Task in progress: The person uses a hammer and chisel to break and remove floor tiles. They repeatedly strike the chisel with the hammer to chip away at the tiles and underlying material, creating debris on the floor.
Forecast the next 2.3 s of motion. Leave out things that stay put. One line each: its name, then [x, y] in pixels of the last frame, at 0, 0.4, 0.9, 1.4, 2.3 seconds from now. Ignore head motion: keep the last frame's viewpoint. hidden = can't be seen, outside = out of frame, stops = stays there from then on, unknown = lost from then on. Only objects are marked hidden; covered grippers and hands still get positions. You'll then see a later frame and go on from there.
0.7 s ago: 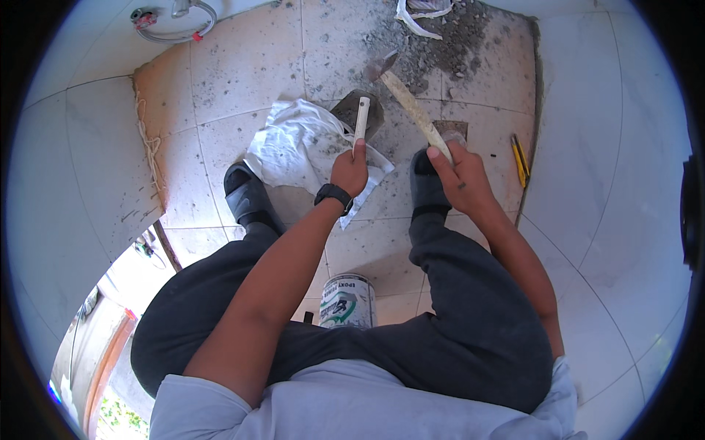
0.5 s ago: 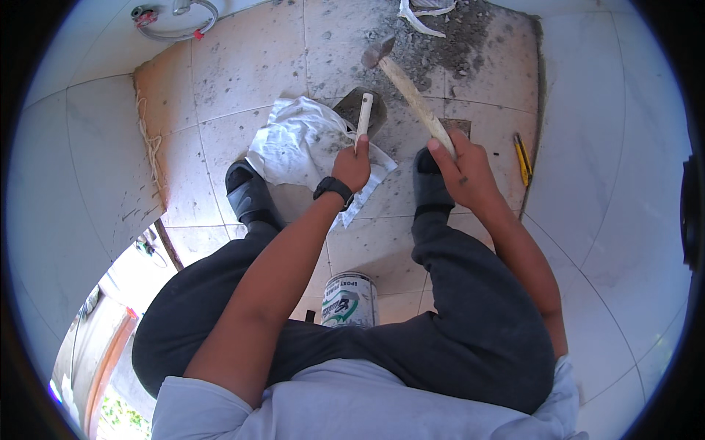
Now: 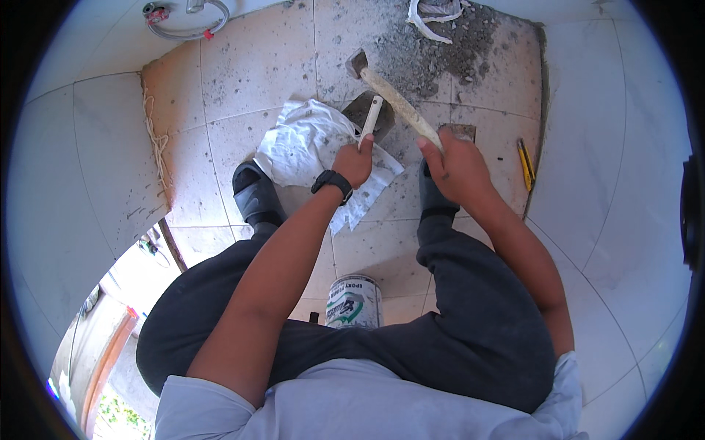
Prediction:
wooden-handled hammer: [394, 99] [392, 104] [402, 119] [416, 103] [395, 114]

